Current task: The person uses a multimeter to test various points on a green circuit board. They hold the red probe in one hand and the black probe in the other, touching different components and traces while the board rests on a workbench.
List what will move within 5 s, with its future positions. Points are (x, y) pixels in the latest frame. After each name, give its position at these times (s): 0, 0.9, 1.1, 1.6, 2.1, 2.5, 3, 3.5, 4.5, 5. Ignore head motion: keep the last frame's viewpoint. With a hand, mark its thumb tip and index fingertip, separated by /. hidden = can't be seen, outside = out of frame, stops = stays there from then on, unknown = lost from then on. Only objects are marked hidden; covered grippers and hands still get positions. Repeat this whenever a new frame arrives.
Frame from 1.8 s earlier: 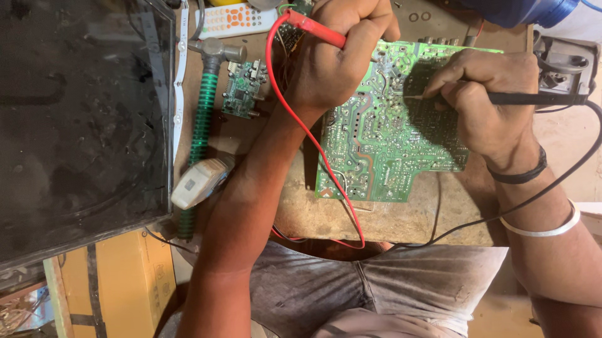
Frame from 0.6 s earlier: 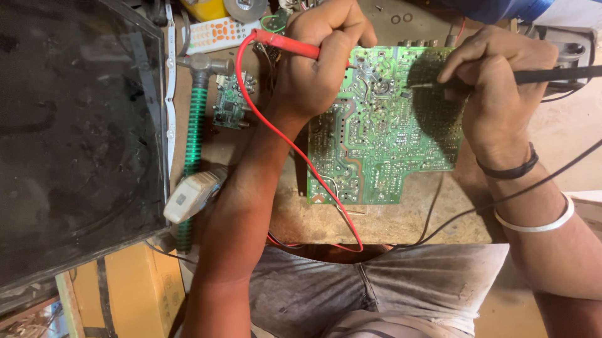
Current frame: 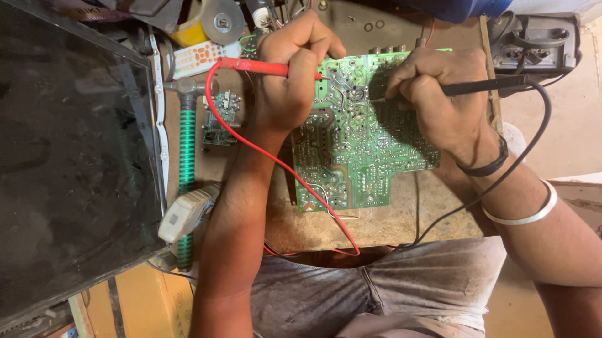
black multimeter probe: (459, 89) (472, 82) (474, 78) (471, 80) (476, 83) (471, 86) (467, 87) stops
right hand: (417, 78)/(397, 93) (433, 64)/(409, 76) (428, 64)/(406, 76) (427, 69)/(404, 76) (432, 69)/(407, 74) (430, 70)/(406, 77) (421, 72)/(400, 77) stops

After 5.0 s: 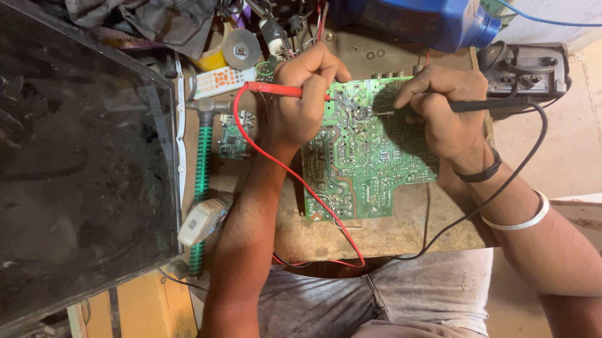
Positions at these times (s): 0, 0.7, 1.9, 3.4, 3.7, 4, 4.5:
black multimeter probe: (464, 106) (465, 106) (443, 125) stops
right hand: (423, 95)/(404, 101) (423, 95)/(405, 104) (405, 134)/(398, 141) (408, 130)/(398, 138) stops

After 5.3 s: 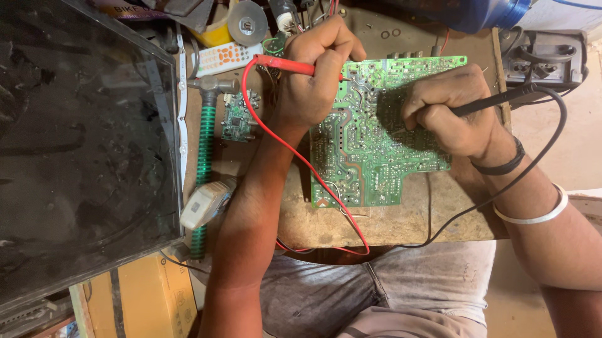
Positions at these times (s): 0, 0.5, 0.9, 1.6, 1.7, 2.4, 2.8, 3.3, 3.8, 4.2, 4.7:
black multimeter probe: (468, 109) (469, 101) (464, 101) (462, 102) (461, 102) (456, 104) (459, 103) (458, 116) (455, 121) (450, 122) (454, 119)
right hand: (428, 111)/(417, 122) (423, 94)/(409, 98) (419, 94)/(406, 96) (418, 96)/(404, 99) (416, 96)/(403, 100) (413, 99)/(400, 102) (416, 99)/(402, 102) (413, 111)/(401, 117) (415, 117)/(403, 124) stops

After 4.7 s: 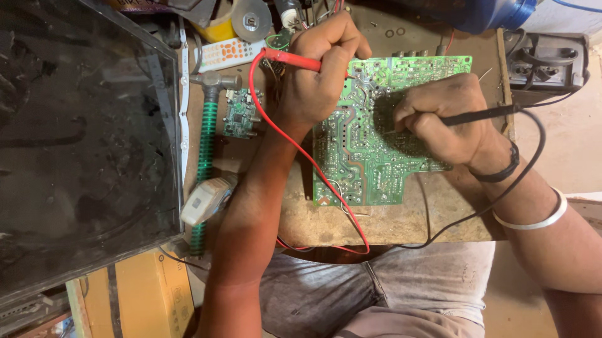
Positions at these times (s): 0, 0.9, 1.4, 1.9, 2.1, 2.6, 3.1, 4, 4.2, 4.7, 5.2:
black multimeter probe: (458, 119) (472, 109) (473, 105) stops
right hand: (418, 115)/(406, 121) (427, 107)/(413, 116) stops

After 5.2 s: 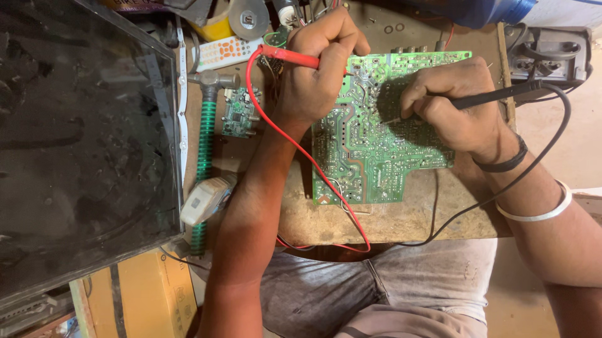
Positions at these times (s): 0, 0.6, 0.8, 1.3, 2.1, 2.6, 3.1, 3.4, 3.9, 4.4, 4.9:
black multimeter probe: (468, 101) (470, 102) (469, 102) (470, 103) (465, 106) stops

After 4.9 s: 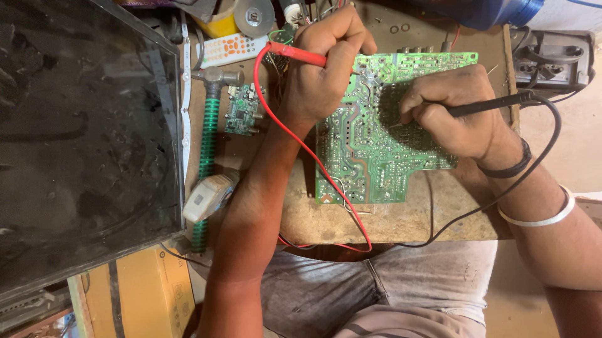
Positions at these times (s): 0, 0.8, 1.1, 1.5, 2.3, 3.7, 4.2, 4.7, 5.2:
black multimeter probe: (466, 110) (446, 122) (437, 128) (439, 125) (444, 120) (448, 123) stops
right hand: (425, 105)/(412, 114) (405, 119)/(395, 121) (398, 121)/(389, 123) (396, 120)/(389, 122) (401, 116)/(392, 120) (408, 116)/(400, 120) (409, 119)/(401, 121) stops

